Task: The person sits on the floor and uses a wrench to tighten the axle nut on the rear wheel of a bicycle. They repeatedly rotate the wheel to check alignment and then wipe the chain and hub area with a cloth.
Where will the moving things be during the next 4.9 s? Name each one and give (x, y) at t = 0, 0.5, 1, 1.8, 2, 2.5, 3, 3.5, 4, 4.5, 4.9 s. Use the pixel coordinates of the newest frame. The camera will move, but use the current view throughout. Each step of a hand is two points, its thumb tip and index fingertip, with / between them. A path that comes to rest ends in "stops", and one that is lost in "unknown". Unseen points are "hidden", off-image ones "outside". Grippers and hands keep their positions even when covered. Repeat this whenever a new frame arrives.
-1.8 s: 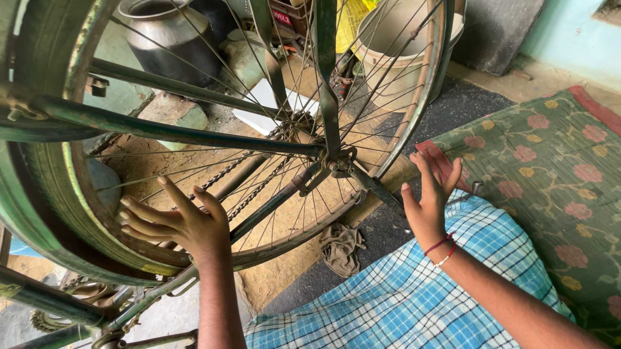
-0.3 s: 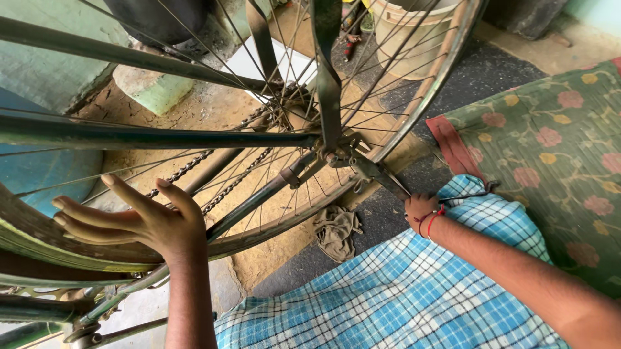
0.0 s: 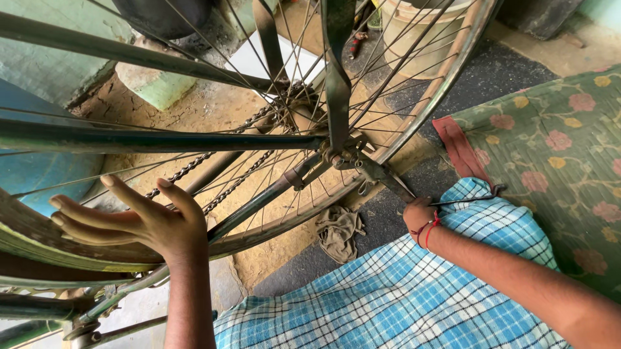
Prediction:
metal offset ring wrench: (462, 201) (459, 201) (447, 218) (404, 282) (386, 309) outside (371, 296) (367, 293) (370, 295) (358, 283) (324, 260)
left hand: (159, 189)/(107, 178) (159, 189)/(110, 178) (155, 195)/(112, 181) (386, 287)/(354, 251) (403, 308)/(383, 269) outside (338, 332)/(357, 311) (345, 326)/(345, 308) (350, 314)/(324, 284) (332, 317)/(344, 318) (293, 316)/(297, 344)
right hand: (416, 207)/(418, 197) (416, 209)/(417, 201) (421, 213)/(405, 195) (431, 272)/(411, 241) (422, 314)/(390, 285) (455, 299)/(400, 279) (408, 271)/(365, 260) (393, 258)/(360, 247) (403, 283)/(360, 260) (389, 249)/(355, 241) (358, 201)/(330, 207)

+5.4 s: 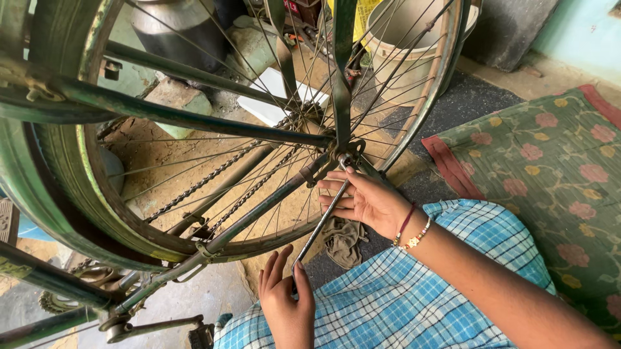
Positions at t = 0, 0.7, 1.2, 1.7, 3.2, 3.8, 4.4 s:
metal offset ring wrench: (323, 219) (320, 216) (344, 206) (371, 181) (353, 154) (343, 155) (312, 208)
left hand: (297, 266)/(299, 296) (299, 256)/(299, 272) (346, 254)/(345, 252) (297, 255)/(302, 248) (197, 197)/(181, 175) stops
right hand: (349, 168)/(328, 176) (345, 167)/(328, 177) (325, 246)/(328, 250) (384, 203)/(391, 212) (364, 116)/(340, 108) (304, 110)/(282, 85) (237, 251)/(218, 263)

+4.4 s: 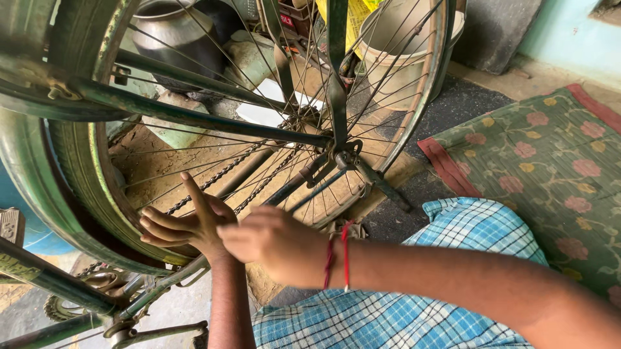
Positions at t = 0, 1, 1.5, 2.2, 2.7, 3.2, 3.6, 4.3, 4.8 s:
metal offset ring wrench: (312, 194) (366, 182) (362, 184) (363, 190) (346, 189) (353, 185) (383, 164) (388, 116) (358, 134)
right hand: (242, 238)/(224, 250) (397, 200)/(382, 203) (383, 216)/(363, 211) (391, 209)/(393, 187) (343, 222)/(344, 220) (349, 204)/(350, 220) (407, 170)/(408, 178) (444, 72)/(430, 69) (324, 94)/(299, 94)

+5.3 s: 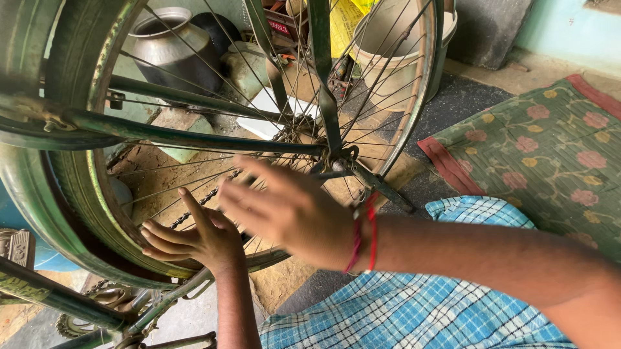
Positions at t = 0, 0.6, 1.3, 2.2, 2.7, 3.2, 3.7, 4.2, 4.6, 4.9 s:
metal offset ring wrench: (310, 177) (330, 217) (354, 192) (356, 194) (386, 148) (384, 121) (329, 149) (358, 130) (367, 119) (374, 120)
left hand: (209, 202)/(182, 189) (200, 208)/(184, 187) stops
right hand: (246, 204)/(226, 198) (298, 297)/(296, 293) (371, 240)/(363, 240) (354, 219)/(365, 235) (446, 117)/(442, 119) (431, 81)/(434, 80) (315, 116)/(308, 105) (337, 70)/(321, 57) (367, 28)/(345, 52) (387, 63)/(375, 36)

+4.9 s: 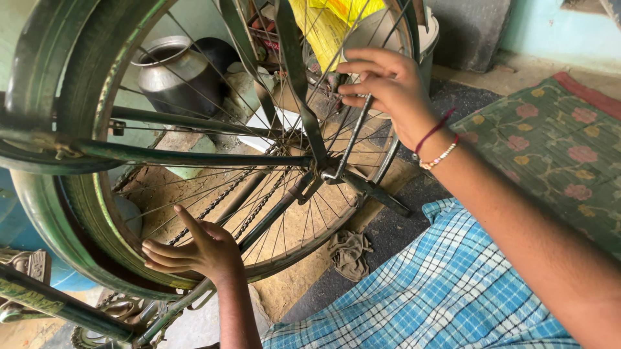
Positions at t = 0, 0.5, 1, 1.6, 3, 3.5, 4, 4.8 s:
metal offset ring wrench: (355, 134) (350, 140) (308, 205) (350, 207) (350, 202) (389, 163) (383, 253) (387, 259)
left hand: (194, 224)/(176, 207) (196, 222)/(175, 206) (195, 221)/(177, 207) (190, 228)/(172, 208) (189, 223)/(172, 204) (190, 227)/(169, 208) (186, 227)/(166, 208) (331, 225)/(316, 191)
right hand: (362, 80)/(350, 56) (350, 82)/(332, 51) (240, 244)/(212, 228) (349, 260)/(346, 255) (349, 230)/(364, 241) (438, 143)/(431, 138) (404, 224)/(396, 220) (413, 266)/(411, 266)

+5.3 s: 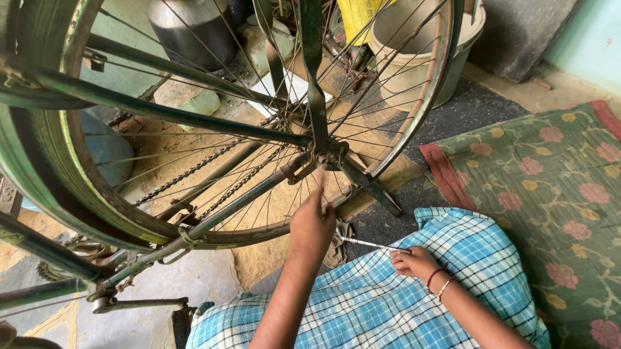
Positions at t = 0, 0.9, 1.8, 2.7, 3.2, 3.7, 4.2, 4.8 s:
left hand: (325, 211)/(326, 194) (327, 215)/(329, 197) (322, 196)/(329, 160) (334, 199)/(327, 164) (331, 183)/(324, 152) (329, 192)/(318, 168) (334, 165)/(322, 177) (329, 154)/(322, 175)

